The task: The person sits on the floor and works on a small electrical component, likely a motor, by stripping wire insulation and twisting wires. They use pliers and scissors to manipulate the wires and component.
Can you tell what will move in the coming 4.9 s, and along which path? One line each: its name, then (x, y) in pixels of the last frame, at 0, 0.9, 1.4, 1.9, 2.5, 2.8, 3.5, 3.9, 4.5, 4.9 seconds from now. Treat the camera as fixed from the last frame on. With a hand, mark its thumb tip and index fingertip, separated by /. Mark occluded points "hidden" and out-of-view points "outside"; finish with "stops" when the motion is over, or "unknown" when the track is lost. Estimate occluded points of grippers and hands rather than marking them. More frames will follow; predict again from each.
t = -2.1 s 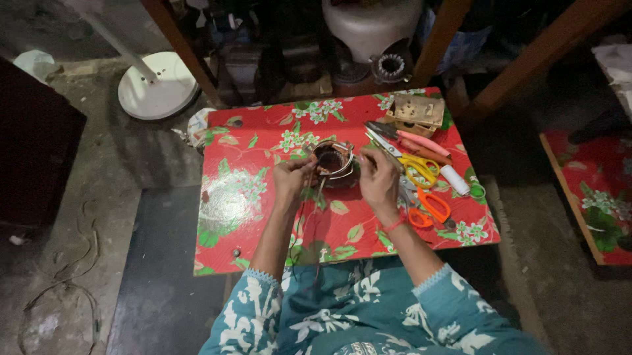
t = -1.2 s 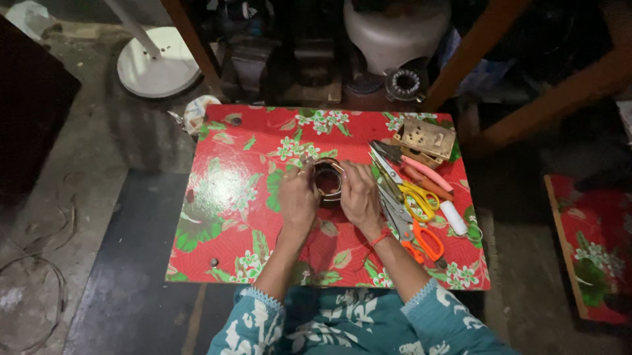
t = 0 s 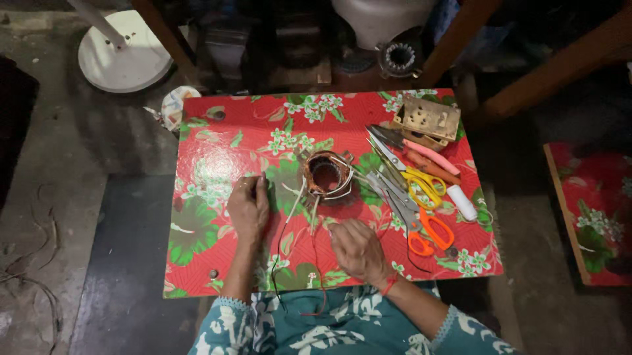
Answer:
copper-wound motor stator with lead wires: (327, 176) (327, 176) (327, 176) (327, 176) (327, 176) (327, 176) (327, 185) (329, 184) (328, 181) (331, 190)
left hand: (261, 179)/(260, 180) (263, 178)/(260, 187) (259, 173)/(257, 183) (265, 179)/(262, 188) (272, 225)/(285, 219) (295, 235)/(304, 229) (306, 239)/(318, 227) (343, 220)/(349, 230) (361, 207)/(366, 200) (334, 216)/(328, 198)
right hand: (333, 235)/(331, 227) (333, 238)/(333, 233) outside outside (350, 308)/(355, 300) (325, 252)/(333, 231) (328, 221)/(332, 213) (340, 207)/(344, 198) (341, 206)/(342, 194) (347, 199)/(347, 192)

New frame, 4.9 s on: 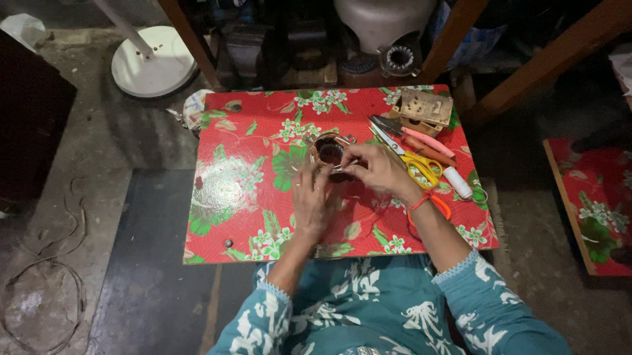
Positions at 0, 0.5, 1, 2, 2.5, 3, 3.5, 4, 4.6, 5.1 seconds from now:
left hand: (335, 187)/(329, 167) (323, 175)/(323, 159) (325, 177)/(327, 162) (322, 176)/(334, 157) (323, 176)/(334, 156) (322, 175)/(333, 156) (323, 176)/(332, 156) (311, 173)/(309, 161) (307, 158)/(310, 156) (316, 158)/(313, 157)
right hand: (346, 170)/(347, 165) (346, 170)/(346, 164) (348, 166)/(348, 161) (355, 164)/(353, 161) (365, 170)/(360, 162) (361, 176)/(357, 170) (344, 181)/(347, 174) (342, 173)/(349, 172) stops

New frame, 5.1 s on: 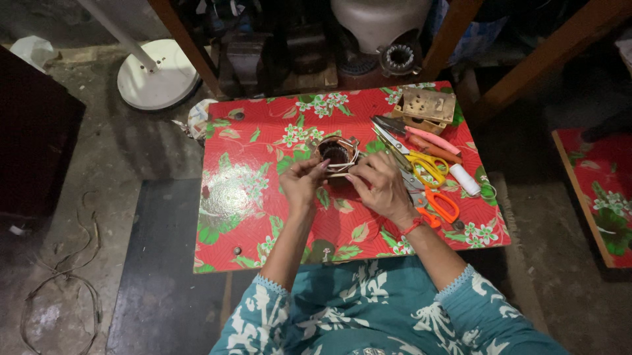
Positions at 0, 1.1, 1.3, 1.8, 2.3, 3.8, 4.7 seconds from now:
left hand: (322, 163)/(319, 162) (339, 181)/(337, 161) (339, 179)/(337, 164) (337, 179)/(341, 164) (343, 175)/(344, 163) (320, 180)/(327, 173) (321, 185)/(330, 173)
right hand: (349, 177)/(353, 173) (353, 175)/(355, 165) (356, 175)/(356, 159) (355, 172)/(351, 164) (354, 175)/(351, 164) (370, 164)/(364, 154) (364, 177)/(360, 175)

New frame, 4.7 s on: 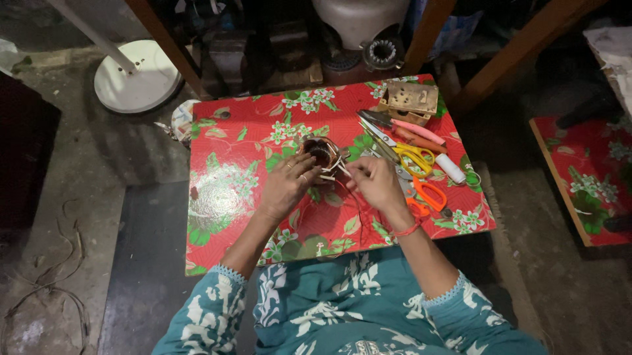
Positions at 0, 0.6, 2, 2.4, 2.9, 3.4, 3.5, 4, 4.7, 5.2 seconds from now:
left hand: (310, 180)/(318, 167) (319, 177)/(319, 173) (317, 177)/(314, 170) (321, 179)/(314, 172) (321, 184)/(323, 170) (324, 188)/(323, 175) (323, 189)/(321, 176) (316, 180)/(320, 168) (317, 180)/(317, 163) (312, 186)/(312, 163)
right hand: (352, 170)/(348, 168) (351, 169)/(346, 165) (327, 181)/(330, 174) (335, 182)/(337, 177) (336, 174)/(336, 167) (337, 175)/(333, 167) (336, 175)/(333, 167) (336, 174)/(334, 166) (329, 179)/(326, 167) (327, 181)/(323, 169)

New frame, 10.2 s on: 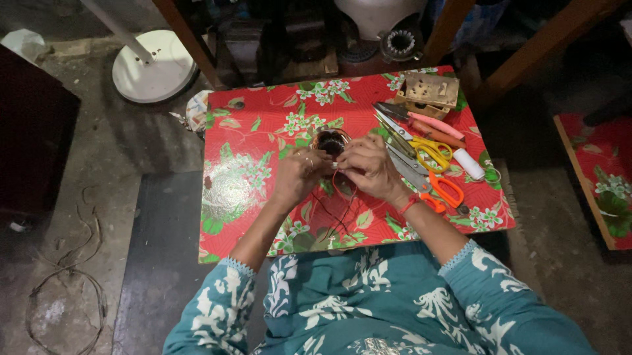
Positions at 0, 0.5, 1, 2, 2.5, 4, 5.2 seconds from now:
right hand: (344, 172)/(342, 168) (345, 171)/(344, 168) (345, 169)/(342, 165) (364, 182)/(362, 169) (381, 198)/(375, 198) (310, 195)/(309, 190) (369, 219)/(372, 233)

